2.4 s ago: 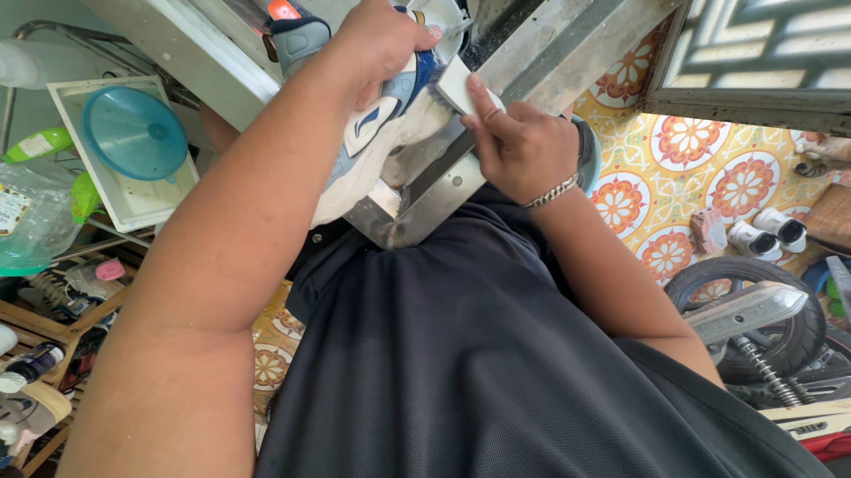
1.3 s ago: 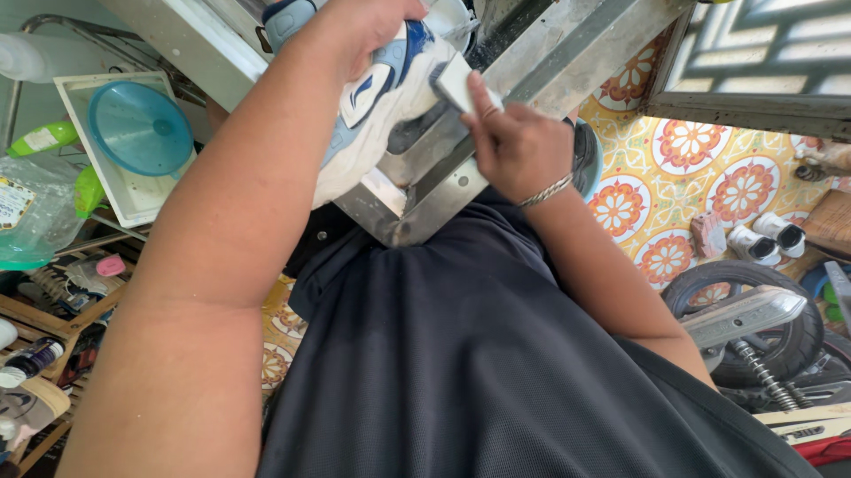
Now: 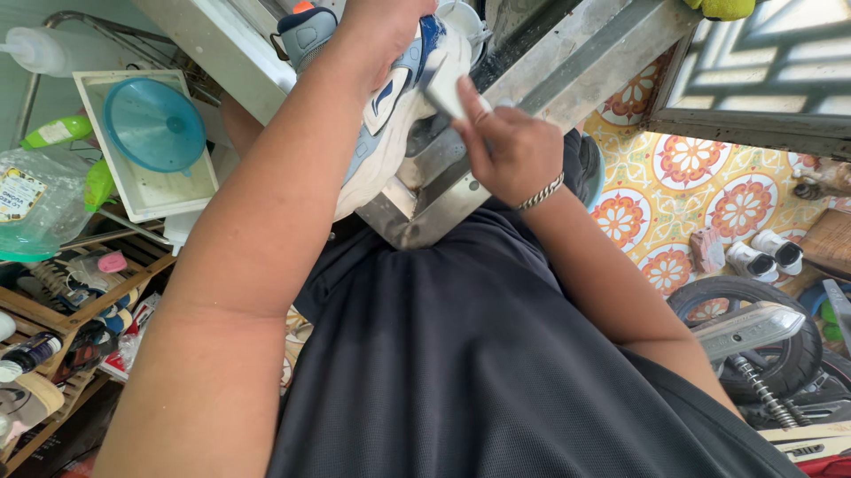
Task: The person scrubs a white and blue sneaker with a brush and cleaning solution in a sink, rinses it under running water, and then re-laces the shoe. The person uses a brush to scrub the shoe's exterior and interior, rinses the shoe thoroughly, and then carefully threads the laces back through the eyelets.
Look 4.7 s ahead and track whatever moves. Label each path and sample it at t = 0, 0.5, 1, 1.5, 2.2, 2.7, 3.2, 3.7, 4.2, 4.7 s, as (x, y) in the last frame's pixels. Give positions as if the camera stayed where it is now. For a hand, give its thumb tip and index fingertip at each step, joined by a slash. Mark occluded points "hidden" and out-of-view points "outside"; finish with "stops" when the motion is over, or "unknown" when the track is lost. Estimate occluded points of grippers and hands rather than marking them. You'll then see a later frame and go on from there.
white and blue sneaker: (388, 101) (389, 104) (389, 105) (390, 108) (391, 113) (406, 119) (418, 92) (371, 127) (354, 26) (328, 40)
white scrub brush: (452, 92) (447, 98) (444, 104) (432, 128) (416, 149) (486, 73) (506, 46) (503, 60) outside hidden
left hand: outside/(429, 6) (443, 6)/(435, 17) (446, 10)/(438, 21) (451, 13)/(443, 27) (443, 10)/(436, 20) (462, 12)/(439, 44) (457, 75)/(443, 94) (461, 145)/(452, 127) (398, 39)/outside (364, 97)/(341, 62)
right hand: (446, 139)/(443, 94) (446, 137)/(439, 94) (456, 135)/(444, 95) (454, 147)/(441, 106) (446, 155)/(441, 111) (484, 121)/(490, 82) (496, 111)/(511, 64) (501, 109)/(516, 61) (501, 41)/outside (454, 35)/(454, 24)

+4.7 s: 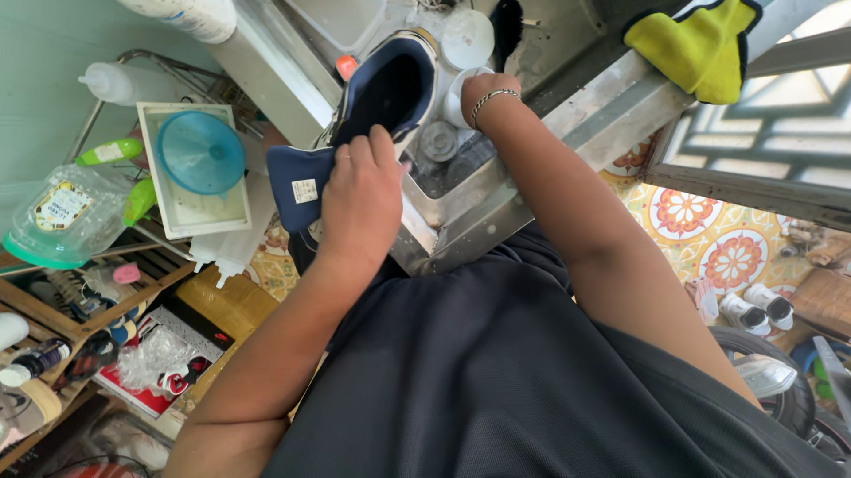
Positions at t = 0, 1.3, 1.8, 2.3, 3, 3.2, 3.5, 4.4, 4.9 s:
white and blue sneaker: (372, 117) (467, 153) (473, 155) (466, 152) (468, 152) (471, 151) (469, 152) (476, 158) (490, 160)
white scrub brush: hidden (491, 207) (487, 223) (493, 221) (505, 205) (475, 236) (472, 232) (489, 229) (536, 181)
left hand: (397, 164)/(381, 136) (485, 125)/(461, 131) (492, 126)/(471, 127) (485, 113)/(466, 107) (480, 105)/(461, 94) (480, 101)/(465, 95) (477, 103)/(465, 97) (490, 105)/(478, 98) (520, 124)/(503, 107)
right hand: (477, 103)/(477, 93) (513, 217)/(508, 188) (516, 226)/(511, 201) (513, 233)/(505, 204) (511, 230)/(506, 197) (505, 242)/(498, 212) (503, 240)/(498, 213) (512, 236)/(508, 209) (531, 219)/(529, 200)

